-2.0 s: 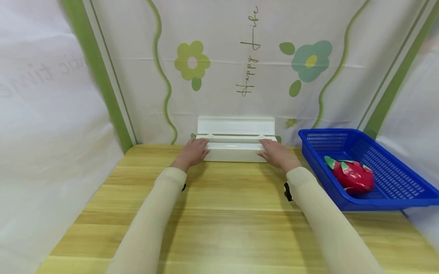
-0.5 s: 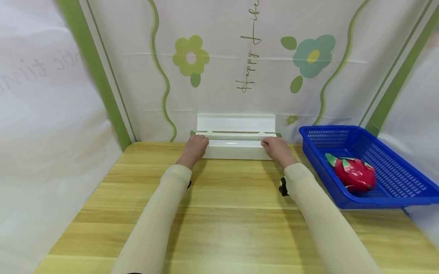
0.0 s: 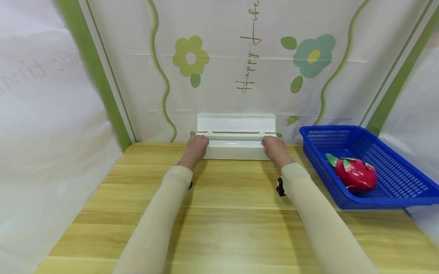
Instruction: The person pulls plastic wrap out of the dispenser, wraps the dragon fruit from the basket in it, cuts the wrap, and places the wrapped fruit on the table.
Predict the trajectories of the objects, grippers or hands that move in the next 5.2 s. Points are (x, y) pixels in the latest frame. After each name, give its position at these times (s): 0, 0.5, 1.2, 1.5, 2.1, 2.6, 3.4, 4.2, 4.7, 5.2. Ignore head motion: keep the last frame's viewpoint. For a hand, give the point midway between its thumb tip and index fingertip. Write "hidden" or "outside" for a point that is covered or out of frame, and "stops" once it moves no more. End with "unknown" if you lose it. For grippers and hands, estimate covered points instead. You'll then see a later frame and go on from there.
right hand: (263, 144) (263, 143) (262, 143) (262, 144) (263, 146) (264, 146) (267, 145) (272, 145) (274, 145) (278, 146)

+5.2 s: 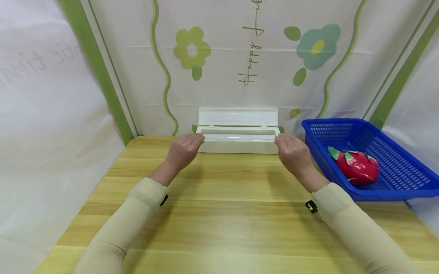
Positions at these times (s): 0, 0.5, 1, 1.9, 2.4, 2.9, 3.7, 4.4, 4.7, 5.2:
clear plastic wrap sheet: (239, 138) (240, 138) (241, 140) (241, 141) (243, 145) (243, 147) (243, 153) (241, 162) (241, 167) (240, 172)
left hand: (202, 139) (200, 140) (197, 141) (194, 143) (195, 148) (197, 150) (197, 163) (196, 181) (198, 189) (199, 197)
right hand: (280, 140) (283, 141) (288, 141) (298, 145) (300, 149) (298, 153) (295, 167) (289, 186) (290, 193) (286, 202)

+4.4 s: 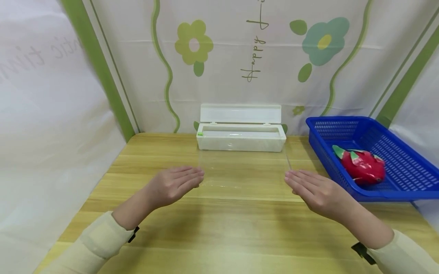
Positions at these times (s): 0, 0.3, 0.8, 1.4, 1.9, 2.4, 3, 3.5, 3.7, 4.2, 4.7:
clear plastic wrap sheet: (244, 161) (244, 166) (243, 171) (243, 174) (243, 175) (242, 176) stops
left hand: (198, 180) (200, 189) (200, 197) (203, 205) (204, 208) (205, 212) (208, 213) (208, 209) (209, 207) (205, 200) unknown
right hand: (293, 187) (293, 194) (289, 203) (288, 208) (285, 210) (280, 212) (280, 212) (279, 209) (277, 207) (279, 206) (289, 192)

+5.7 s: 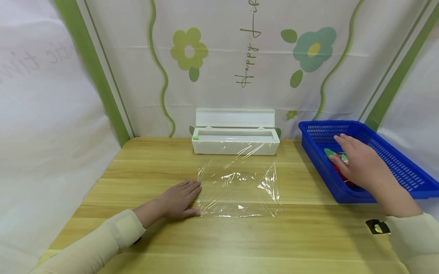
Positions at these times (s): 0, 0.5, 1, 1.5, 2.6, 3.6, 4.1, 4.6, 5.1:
red dragon fruit with green leaves: (353, 168) (353, 168) (353, 168) (353, 169) (353, 168) (352, 163) (352, 154) (358, 144) (360, 133)
right hand: (335, 150) (348, 149) (349, 156) (348, 160) (346, 164) (345, 161) (349, 156) (359, 147) (364, 136)

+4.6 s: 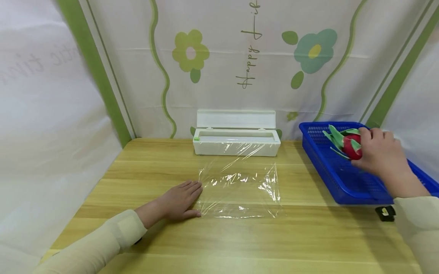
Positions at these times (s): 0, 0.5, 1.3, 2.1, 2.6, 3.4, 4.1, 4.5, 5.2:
red dragon fruit with green leaves: (359, 145) (360, 134) (335, 133) (296, 139) (279, 147) (250, 157) (238, 167) (235, 171) (236, 172)
right hand: (360, 148) (364, 137) (336, 133) (295, 140) (277, 148) (248, 158) (235, 169) (232, 172) (232, 174)

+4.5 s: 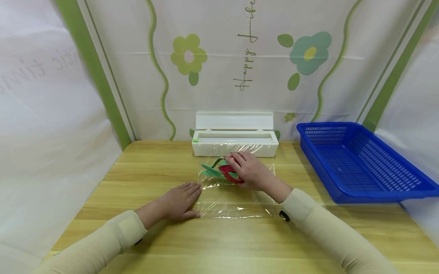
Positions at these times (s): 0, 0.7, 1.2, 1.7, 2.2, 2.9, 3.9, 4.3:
right hand: (230, 172) (230, 174) (230, 174) (229, 175) (228, 175) (237, 171) (266, 188) (269, 201)

